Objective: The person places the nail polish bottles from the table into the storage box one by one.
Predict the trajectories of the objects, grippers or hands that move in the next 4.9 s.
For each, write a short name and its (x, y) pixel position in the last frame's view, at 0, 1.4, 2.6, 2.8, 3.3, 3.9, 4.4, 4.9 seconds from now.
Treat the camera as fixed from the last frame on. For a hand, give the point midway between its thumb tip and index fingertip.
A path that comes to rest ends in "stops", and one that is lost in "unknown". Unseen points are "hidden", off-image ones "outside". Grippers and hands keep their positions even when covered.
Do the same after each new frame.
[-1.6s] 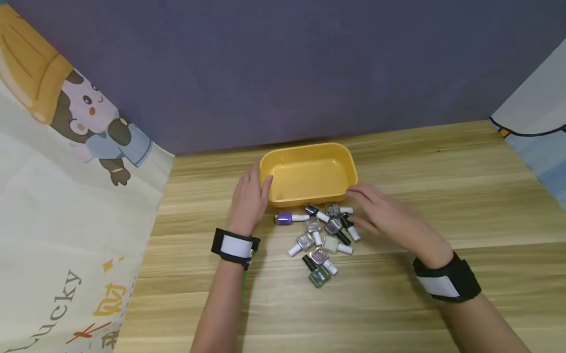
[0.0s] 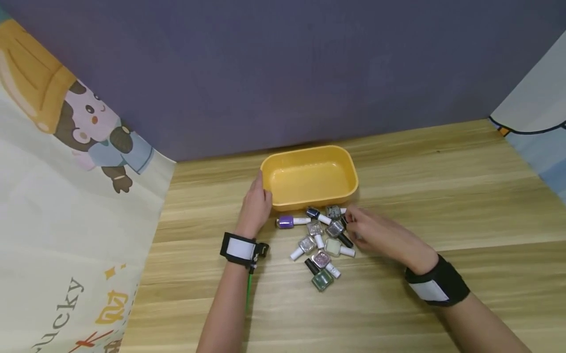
black nail polish bottle with white cap: (346, 223) (349, 224) (351, 219) (353, 218) (357, 217) (358, 221) (352, 218) (344, 201)
right hand: (359, 241) (362, 246) (368, 225) (367, 219) (369, 217) (367, 220) (363, 217) (356, 202)

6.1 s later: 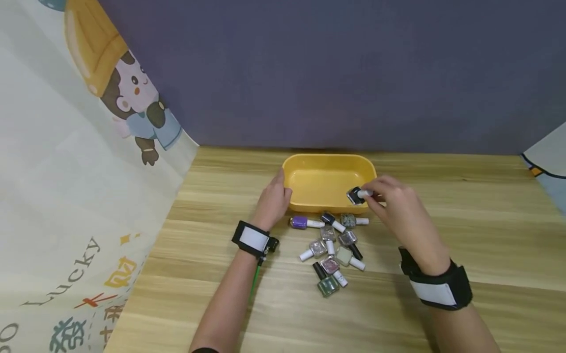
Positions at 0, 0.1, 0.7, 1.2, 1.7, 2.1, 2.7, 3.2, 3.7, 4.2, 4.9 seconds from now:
right hand: (367, 196) (367, 195) (370, 189) (370, 192) (370, 194) (370, 196) (370, 197) (363, 204) (351, 217) (341, 228) (340, 231)

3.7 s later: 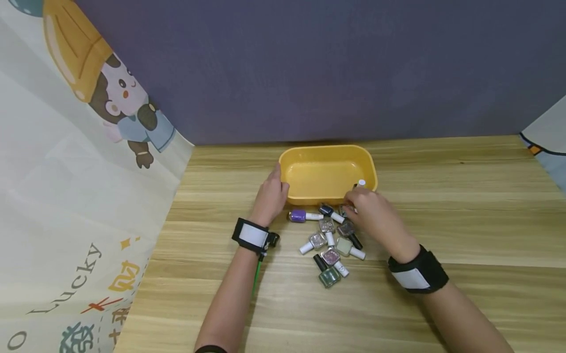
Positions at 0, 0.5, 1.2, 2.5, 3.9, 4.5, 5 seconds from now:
dark navy nail polish bottle with white cap: (330, 212) (330, 212) (329, 211) (329, 211) (329, 208) (331, 205) (333, 197)
right hand: (349, 208) (339, 219) (339, 222) (342, 218) (336, 210) (337, 207) (341, 201)

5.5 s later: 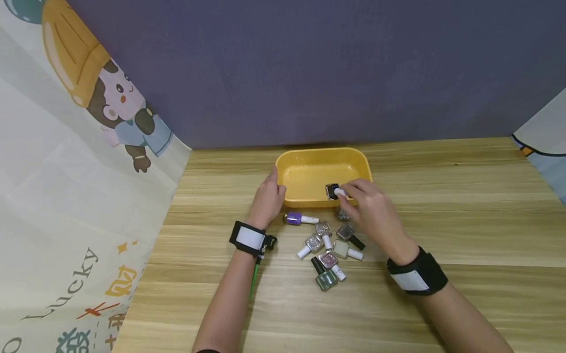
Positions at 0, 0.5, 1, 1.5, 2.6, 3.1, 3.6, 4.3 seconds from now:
right hand: (343, 195) (348, 192) (349, 188) (347, 191) (352, 190) (350, 191) (352, 202) (361, 214)

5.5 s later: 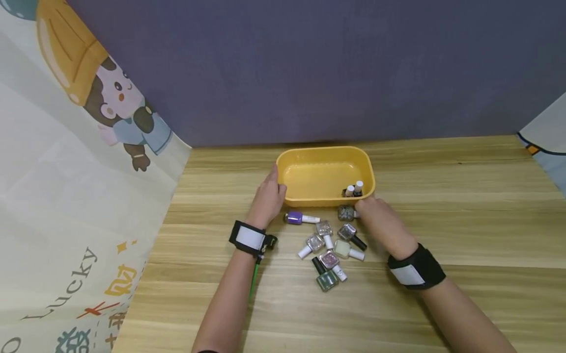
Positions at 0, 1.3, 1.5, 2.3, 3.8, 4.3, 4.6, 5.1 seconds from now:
gray glitter nail polish bottle with white cap: (348, 213) (347, 217) (348, 217) (342, 212) (347, 190) (347, 189) (347, 190) (343, 192)
right hand: (366, 214) (363, 219) (359, 219) (353, 213) (358, 192) stops

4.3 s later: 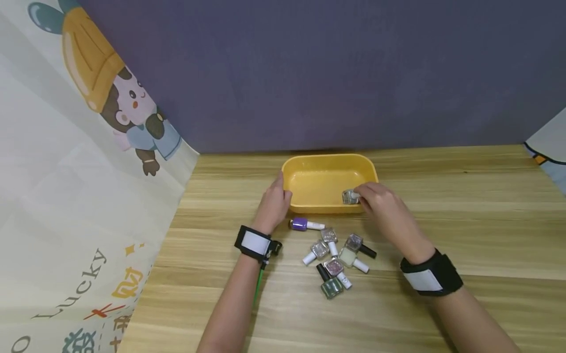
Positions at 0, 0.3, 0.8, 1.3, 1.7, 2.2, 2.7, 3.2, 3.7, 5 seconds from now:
right hand: (362, 197) (361, 197) (359, 197) (355, 196) (352, 195) (339, 202) (331, 213) (325, 223) (321, 228) (323, 230)

